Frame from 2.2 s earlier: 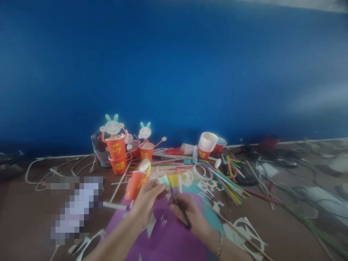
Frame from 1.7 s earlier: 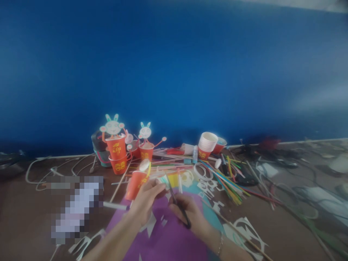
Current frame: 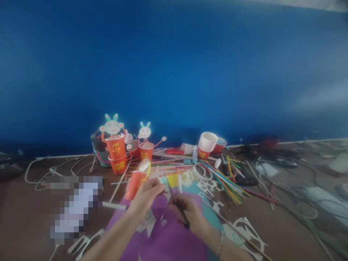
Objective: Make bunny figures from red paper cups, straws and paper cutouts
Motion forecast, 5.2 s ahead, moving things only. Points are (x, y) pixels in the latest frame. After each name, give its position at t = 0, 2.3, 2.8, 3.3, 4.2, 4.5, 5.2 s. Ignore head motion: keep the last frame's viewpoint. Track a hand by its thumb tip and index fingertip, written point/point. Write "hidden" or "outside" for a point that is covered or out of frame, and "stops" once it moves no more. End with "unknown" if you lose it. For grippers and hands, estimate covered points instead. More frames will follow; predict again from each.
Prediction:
black-handled scissors: (173, 199) (173, 199) (180, 196) (184, 190) (176, 200) stops
white and teal paper piece: (164, 183) (162, 186) (165, 188) (173, 192) (167, 187) stops
left hand: (167, 185)/(162, 191) (165, 187)/(158, 190) (167, 187)/(162, 191) (177, 200)/(173, 197) (171, 189)/(167, 193) stops
right hand: (164, 206)/(172, 210) (166, 209)/(171, 210) (171, 199)/(173, 202) (177, 192)/(181, 202) (167, 206)/(168, 204) (166, 207)/(167, 204) (167, 205)/(172, 208)

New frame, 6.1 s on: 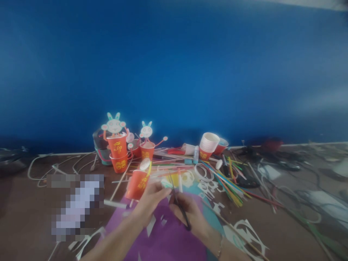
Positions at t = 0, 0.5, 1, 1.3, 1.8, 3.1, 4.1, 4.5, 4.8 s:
left hand: (172, 189)/(172, 192) (171, 191)/(171, 194) (171, 191)/(172, 192) (170, 189)/(171, 190) (169, 190)/(171, 190) (167, 189)/(164, 192) (165, 188)/(159, 193) stops
right hand: (169, 205)/(174, 210) (167, 207)/(172, 212) (167, 208)/(174, 213) (167, 208)/(174, 213) (166, 209)/(172, 214) stops

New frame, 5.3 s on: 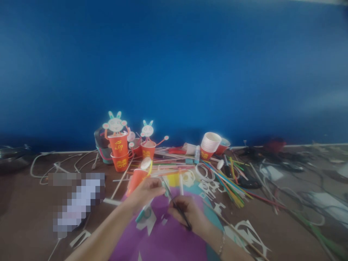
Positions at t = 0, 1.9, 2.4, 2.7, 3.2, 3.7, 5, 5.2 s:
black-handled scissors: (173, 202) (174, 200) (175, 200) (175, 200) (174, 201) (174, 202) (174, 210) (176, 203)
white and teal paper piece: (165, 188) (168, 191) (168, 192) (167, 192) (166, 194) (164, 196) (158, 206) (162, 198)
left hand: (169, 191)/(161, 195) (168, 189)/(165, 192) (166, 189)/(163, 192) (168, 190)/(163, 193) (169, 192)/(160, 194) (168, 194)/(160, 196) (160, 205)/(162, 206) (164, 200)/(160, 199)
right hand: (166, 210)/(171, 214) (165, 209)/(169, 201) unknown

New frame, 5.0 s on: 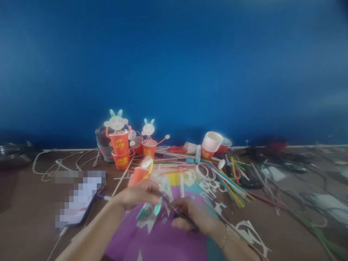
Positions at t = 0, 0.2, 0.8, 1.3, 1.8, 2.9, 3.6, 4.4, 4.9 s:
black-handled scissors: (174, 209) (177, 202) (184, 190) (184, 190) (184, 190) (179, 198) stops
white and teal paper piece: (159, 204) (163, 197) (167, 189) (172, 190) (168, 191) (169, 181) (168, 180) stops
left hand: (160, 204)/(162, 204) (165, 198)/(161, 198) (158, 197)/(163, 195) (167, 196)/(172, 195) (166, 197)/(170, 195) (168, 184)/(164, 190) (167, 183)/(163, 189) (167, 183)/(162, 188) (167, 182)/(162, 187)
right hand: (170, 225)/(168, 219) (171, 212)/(169, 206) (176, 193)/(177, 192) (175, 193)/(178, 193) (175, 193)/(178, 191) (170, 205)/(172, 202) (170, 203)/(173, 205) (170, 203)/(176, 207) (169, 202)/(176, 207)

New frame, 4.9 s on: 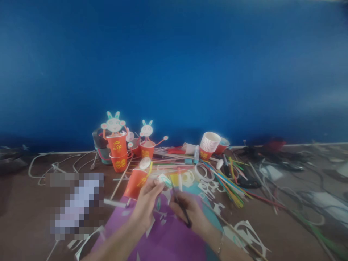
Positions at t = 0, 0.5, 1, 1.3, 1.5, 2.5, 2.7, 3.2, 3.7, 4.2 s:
left hand: (165, 183)/(161, 188) (164, 183)/(161, 188) (163, 182)/(162, 188) (163, 182)/(162, 187) (165, 182)/(165, 186) (168, 185)/(169, 184) (167, 186)/(168, 185) (167, 186)/(168, 185) (167, 186)/(169, 184) (166, 184)/(168, 182)

